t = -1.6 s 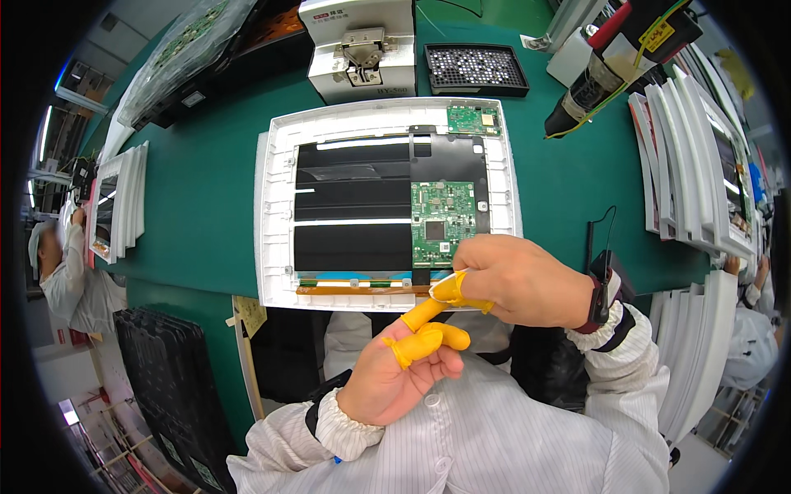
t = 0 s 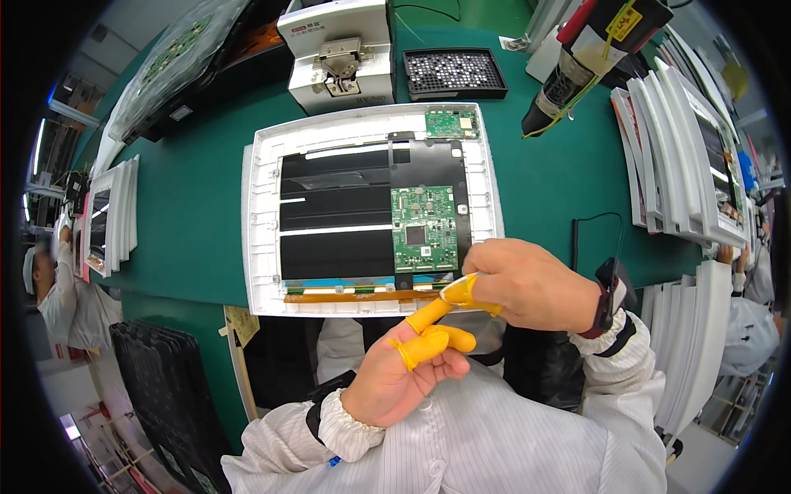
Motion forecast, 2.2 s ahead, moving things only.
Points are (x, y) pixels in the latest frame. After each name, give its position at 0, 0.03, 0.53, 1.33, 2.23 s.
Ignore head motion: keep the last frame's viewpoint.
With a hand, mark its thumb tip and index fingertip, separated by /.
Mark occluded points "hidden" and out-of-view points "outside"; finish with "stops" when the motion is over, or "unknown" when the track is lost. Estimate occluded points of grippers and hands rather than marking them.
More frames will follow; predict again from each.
white wiping cloth: (455, 288) (449, 287) (475, 280) (559, 118) (572, 128)
left hand: (430, 331)/(455, 307) (430, 331)/(454, 307) (430, 333)/(452, 304) (412, 357)/(442, 331) (398, 304)/(400, 279)
right hand: (482, 304)/(474, 298) (479, 304)/(471, 298) (507, 297)/(495, 288) (569, 107)/(571, 96) (484, 295)/(486, 272)

